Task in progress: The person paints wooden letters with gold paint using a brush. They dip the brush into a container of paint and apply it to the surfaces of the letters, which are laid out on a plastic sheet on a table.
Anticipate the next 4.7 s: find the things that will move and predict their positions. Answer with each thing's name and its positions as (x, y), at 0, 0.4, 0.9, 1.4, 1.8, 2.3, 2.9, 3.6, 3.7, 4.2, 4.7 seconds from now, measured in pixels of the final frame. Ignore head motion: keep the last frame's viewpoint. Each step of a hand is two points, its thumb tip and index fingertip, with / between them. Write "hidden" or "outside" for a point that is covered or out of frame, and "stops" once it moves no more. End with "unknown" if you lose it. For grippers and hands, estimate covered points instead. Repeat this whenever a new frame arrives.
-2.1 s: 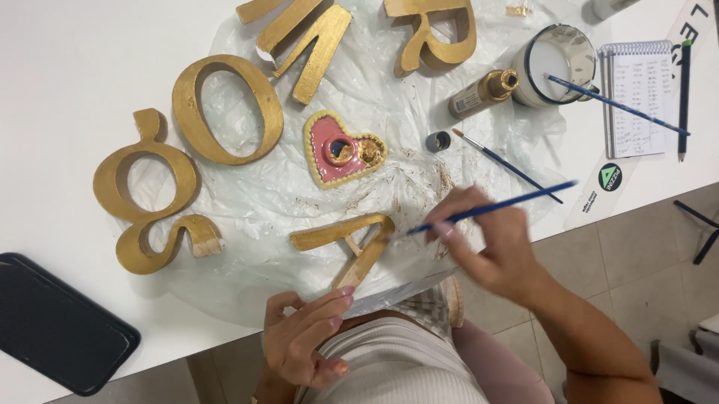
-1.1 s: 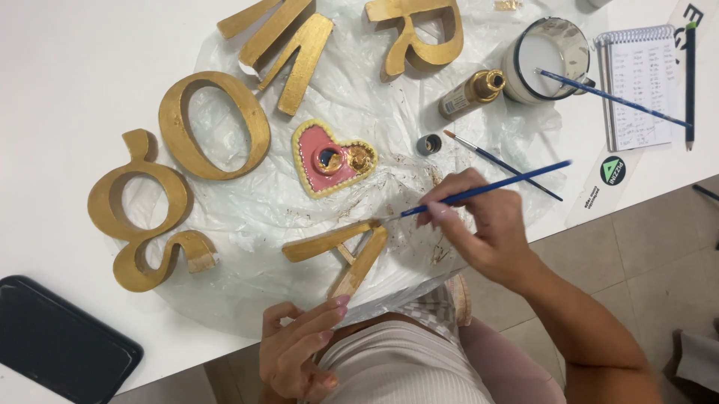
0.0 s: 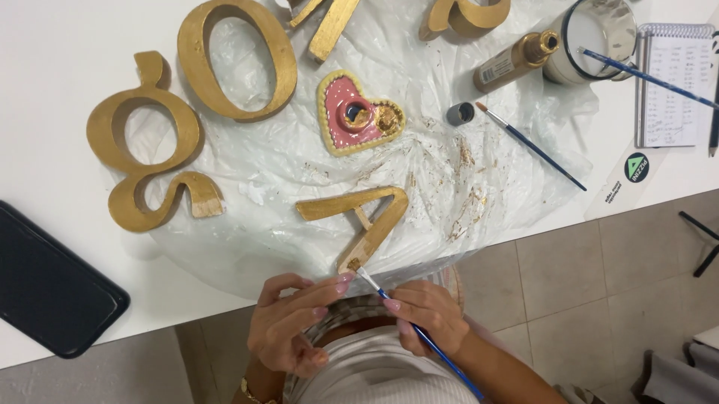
blue-handled paintbrush: (421, 333) (442, 327) (453, 312) (486, 238) (457, 231) (482, 210) (471, 204) (504, 188) (521, 192) (470, 221) (448, 236)
left hand: (322, 353)/(325, 311) (322, 356)/(323, 311) (322, 358)/(325, 310) (308, 375)/(319, 327) (319, 367)/(319, 319) (321, 363)/(321, 318) (323, 364)/(321, 317) (321, 365)/(323, 319) (321, 364)/(322, 318) (322, 363)/(325, 316) (273, 401)/(285, 345)
right hand: (404, 319)/(392, 303) (422, 305)/(403, 291) (420, 287)/(406, 280) (437, 250)/(413, 249) (416, 247)/(405, 247) (431, 224)/(415, 227) (425, 219)/(411, 217) (455, 202)/(438, 203) (474, 197)/(455, 197) (424, 241)/(407, 240) (411, 254)/(393, 251)

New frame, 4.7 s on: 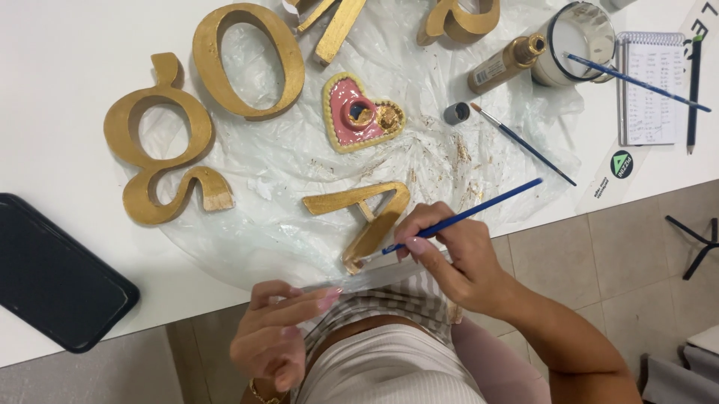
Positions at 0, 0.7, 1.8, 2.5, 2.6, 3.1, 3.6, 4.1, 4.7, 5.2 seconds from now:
blue-handled paintbrush: (449, 221) (433, 226) (462, 202) (466, 160) (458, 160) (459, 147) (496, 164) (408, 152) (407, 131) (582, 229)
left hand: (285, 385)/(296, 331) (313, 345)/(310, 302) (313, 343)/(313, 303) (313, 344)/(313, 306) (314, 345)/(312, 307) (313, 344)/(311, 307) (314, 340)/(311, 309) (314, 339)/(313, 310) (313, 341)/(313, 310) (339, 291)/(309, 283)
right hand: (415, 239)/(398, 239) (397, 243)/(383, 244) (424, 219)/(409, 226) (438, 176)/(420, 179) (431, 175)/(415, 179) (431, 161)/(419, 166) (445, 180)/(439, 177) (379, 195)/(385, 186) (379, 155)/(382, 153) (575, 218)/(553, 205)

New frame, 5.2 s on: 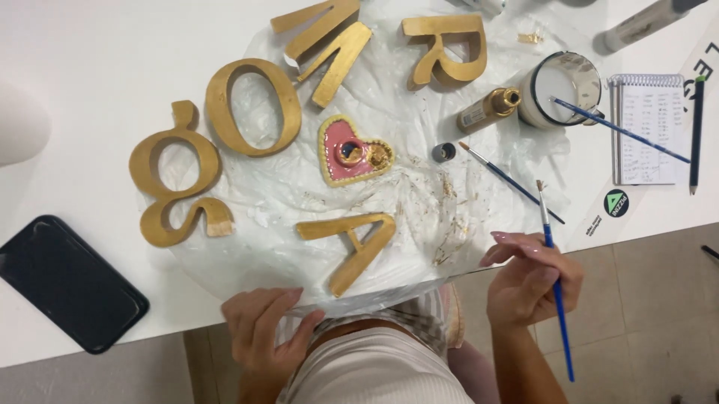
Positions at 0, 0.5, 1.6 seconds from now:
blue-handled paintbrush: (556, 281) (548, 267) (482, 289)
gold wooden letter A: (354, 240) (369, 236) (380, 230)
left hand: (323, 309)/(295, 299) (340, 292)/(326, 274) (338, 275)/(329, 266)
right hand: (550, 269)/(532, 253) (540, 259)/(517, 244) (463, 288)/(459, 285)

